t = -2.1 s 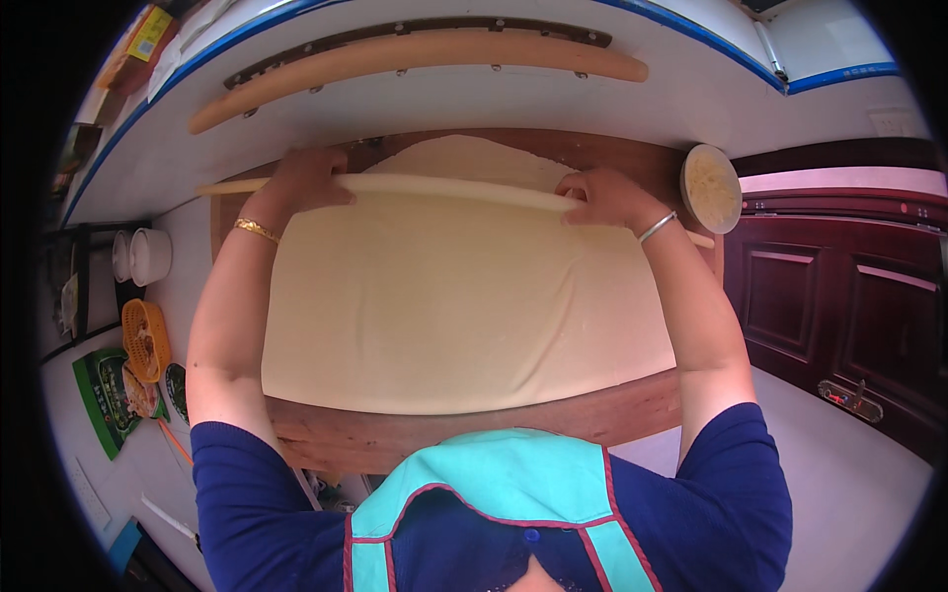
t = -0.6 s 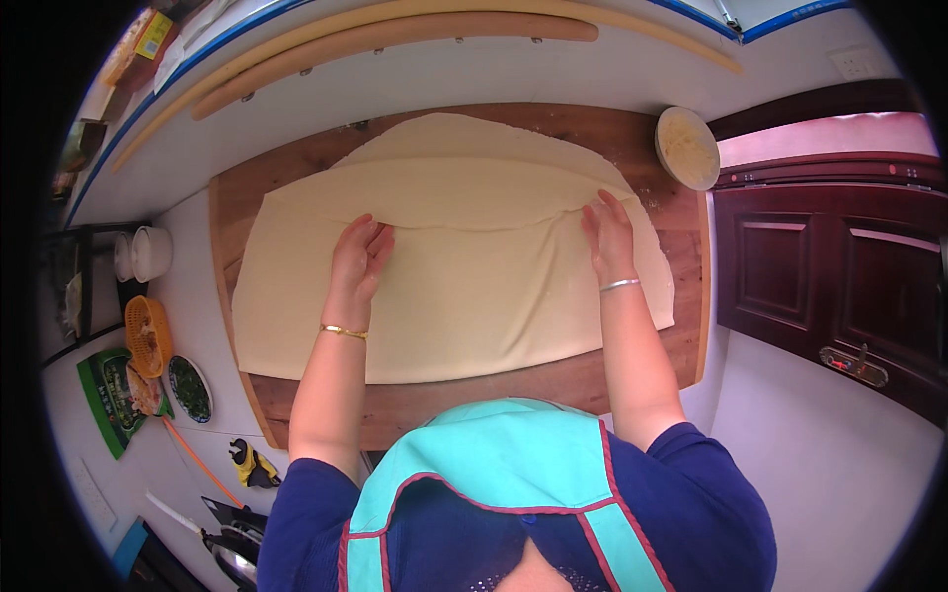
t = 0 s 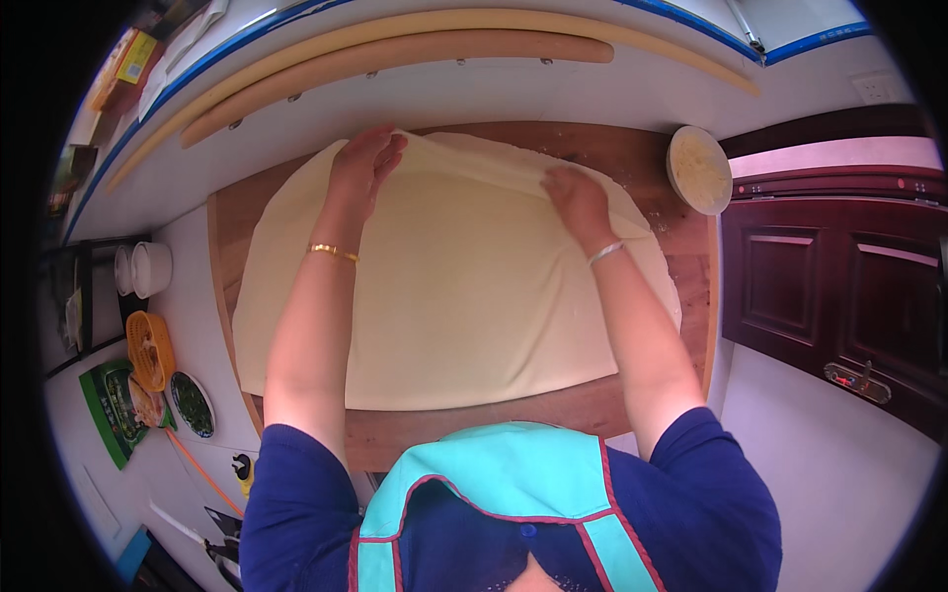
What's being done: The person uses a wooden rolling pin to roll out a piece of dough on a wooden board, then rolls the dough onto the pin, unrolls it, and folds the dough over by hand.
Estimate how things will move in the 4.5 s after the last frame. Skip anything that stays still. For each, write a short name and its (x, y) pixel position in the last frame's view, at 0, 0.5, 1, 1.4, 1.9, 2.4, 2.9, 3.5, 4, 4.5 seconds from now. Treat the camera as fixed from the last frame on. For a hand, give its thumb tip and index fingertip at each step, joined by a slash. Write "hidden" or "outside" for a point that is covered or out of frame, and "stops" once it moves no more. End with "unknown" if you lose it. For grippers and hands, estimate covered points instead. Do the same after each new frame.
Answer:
large sheet of dough: (452, 274) (442, 258) (446, 246) (438, 249) (439, 245) (446, 261) stops
left hand: (383, 137)/(391, 129) (520, 257)/(522, 243) (616, 270)/(625, 256) (634, 250)/(643, 247) (638, 259)/(646, 253) (650, 320)/(655, 316) (536, 335)/(540, 313) (446, 354)/(445, 326) (362, 362)/(352, 332) (318, 358)/(306, 331)
right hand: (542, 189)/(546, 173) (650, 225)/(655, 216) (643, 255)/(645, 250) (648, 261)/(648, 259) (653, 267)/(650, 263) (658, 357)/(655, 353) (666, 329)/(663, 323) (492, 365)/(479, 339) (388, 380)/(372, 341) (344, 402)/(327, 366)

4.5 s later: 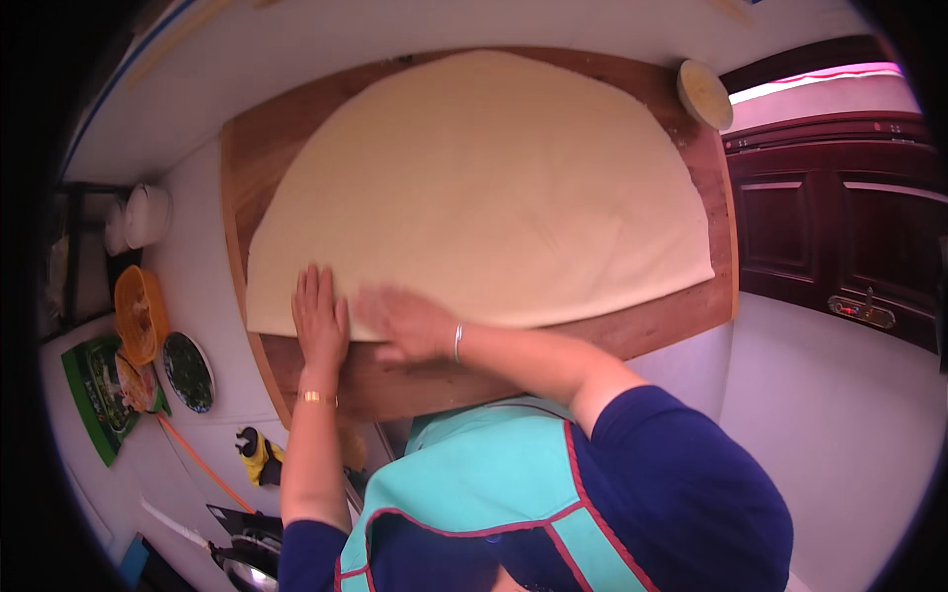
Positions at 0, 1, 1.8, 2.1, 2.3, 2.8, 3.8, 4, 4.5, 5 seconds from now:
left hand: (344, 287)/(331, 254) (560, 118)/(562, 91) (645, 148)/(651, 129) (531, 292)/(529, 272) (472, 348)/(469, 327) (393, 401)/(386, 384) (579, 283)/(590, 268) (604, 246)/(614, 231) (614, 219)/(621, 204) (545, 309)/(555, 291)
right hand: (379, 326)/(360, 284) (635, 128)/(635, 109) (708, 125)/(706, 120) (627, 166)/(618, 159) (496, 132)/(493, 127) (436, 107)/(438, 113) (675, 250)/(672, 242) (719, 163)/(717, 160) (705, 121)/(704, 117) (587, 253)/(582, 245)

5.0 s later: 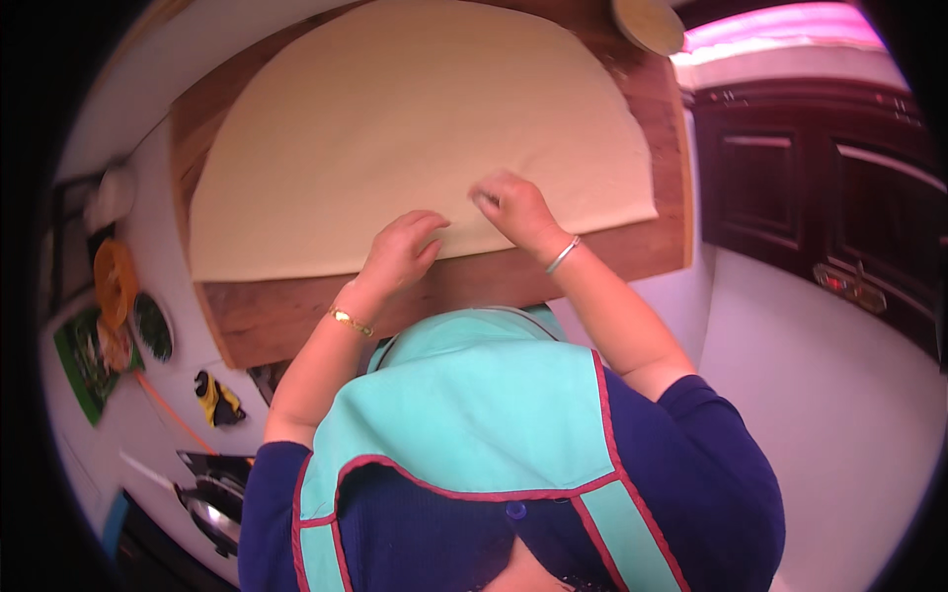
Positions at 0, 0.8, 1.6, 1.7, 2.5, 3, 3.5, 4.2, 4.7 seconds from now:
left hand: (437, 243)/(446, 224) (355, 138)/(341, 100) (433, 68)/(420, 35) (481, 99)/(477, 60) (363, 216)/(360, 174) (451, 217)/(469, 175) (347, 200)/(339, 162) (313, 158)/(295, 127) (379, 50)/(376, 19)
right hand: (486, 184)/(481, 176) (504, 63)/(537, 45) (498, 61)/(528, 32) (531, 94)/(564, 69) (386, 195)/(390, 151) (545, 170)/(579, 138) (494, 125)/(508, 85) (359, 59)/(362, 25) (409, 26)/outside

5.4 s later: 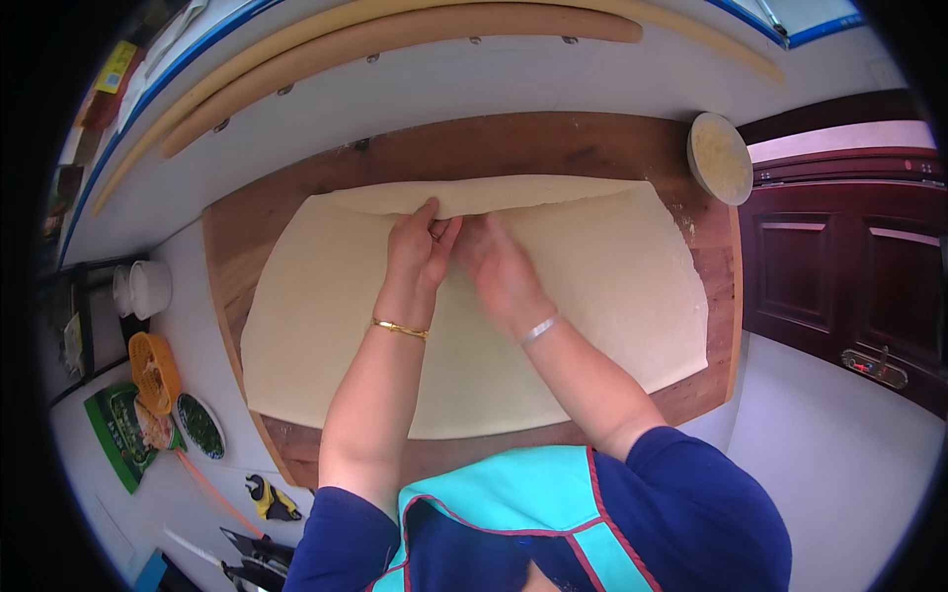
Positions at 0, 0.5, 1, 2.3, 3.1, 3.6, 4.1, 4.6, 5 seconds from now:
large sheet of dough: (471, 303) (471, 292) (476, 302) (466, 314) (489, 323) (486, 331) (491, 331) (539, 348) (539, 348)
left hand: (432, 204)/(439, 201) (388, 251)/(385, 248) (408, 377)/(403, 368) (380, 383)/(372, 379) (386, 394)/(381, 389) (390, 397)/(384, 397) (362, 388)/(356, 388) (651, 228)/(646, 225) (661, 185)/(656, 180)
right hand: (481, 222)/(471, 213) (534, 259)/(544, 254) (553, 361)/(557, 351) (595, 350)/(602, 334) (595, 348)/(607, 335) (598, 353)/(603, 343) (636, 347)/(638, 341) (725, 213)/(723, 202) (700, 175)/(697, 164)

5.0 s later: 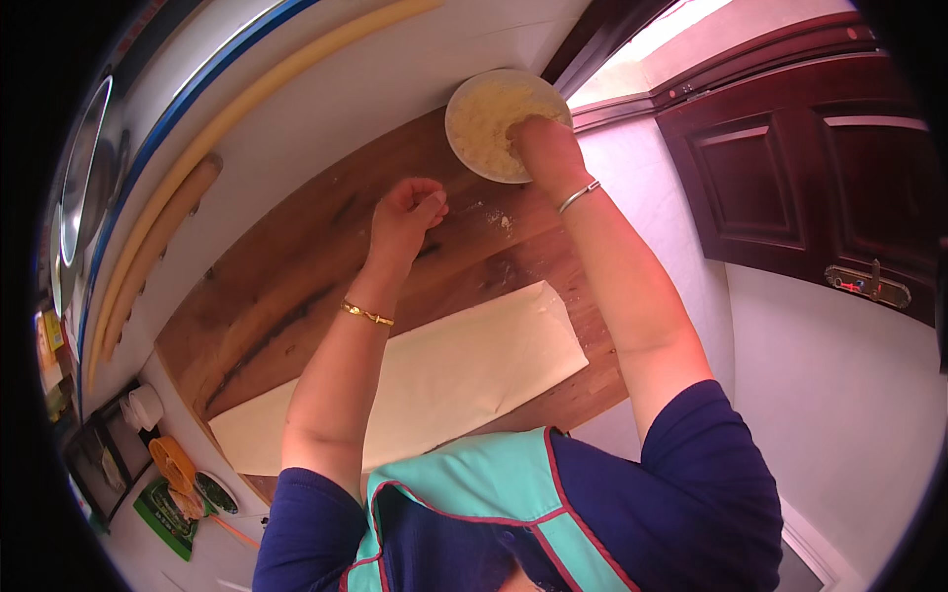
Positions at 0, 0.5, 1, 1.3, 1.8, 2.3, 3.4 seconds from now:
large sheet of dough: (415, 382) (415, 382) (415, 382) (415, 382) (415, 382) (437, 387) (301, 409)
left hand: (438, 195)/(439, 189) (365, 378)/(366, 370) (320, 472)/(320, 463) (362, 440)/(352, 423) (437, 370)/(433, 334) (514, 299)/(530, 265) (216, 424)/(212, 415)
right hand: (517, 146)/(512, 133) (527, 315)/(526, 311) (403, 376)/(402, 363) (454, 375)/(450, 359) (441, 350)/(455, 305) (523, 318)/(550, 284) (239, 460)/(238, 447)

